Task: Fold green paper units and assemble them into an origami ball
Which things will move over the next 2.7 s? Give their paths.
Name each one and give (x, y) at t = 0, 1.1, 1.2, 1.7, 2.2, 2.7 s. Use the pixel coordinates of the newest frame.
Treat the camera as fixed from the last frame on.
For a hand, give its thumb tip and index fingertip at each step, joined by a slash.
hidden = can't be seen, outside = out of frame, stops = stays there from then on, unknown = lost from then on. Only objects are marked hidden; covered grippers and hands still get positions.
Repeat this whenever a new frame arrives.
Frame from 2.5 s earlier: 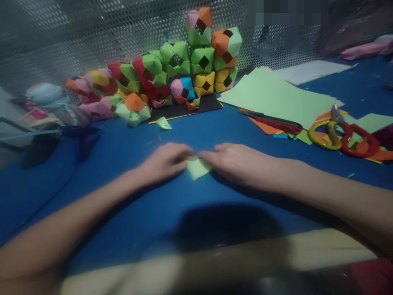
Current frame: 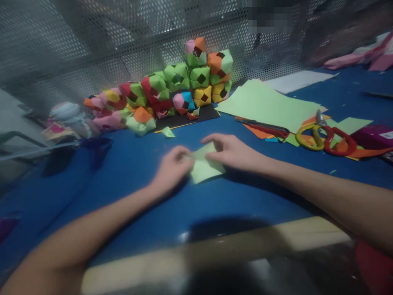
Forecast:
small light green paper square: (206, 164) (206, 177) (206, 178) (200, 161) (200, 163) (199, 156)
left hand: (193, 161)/(191, 158) (194, 174)/(195, 175) (194, 174)/(194, 177) (194, 162)/(193, 156) (195, 162)/(193, 159) (193, 157)/(192, 152)
right hand: (209, 155)/(201, 146) (213, 170)/(201, 170) (215, 171)/(205, 171) (208, 159)/(200, 154) (205, 160)/(201, 160) (205, 158)/(198, 159)

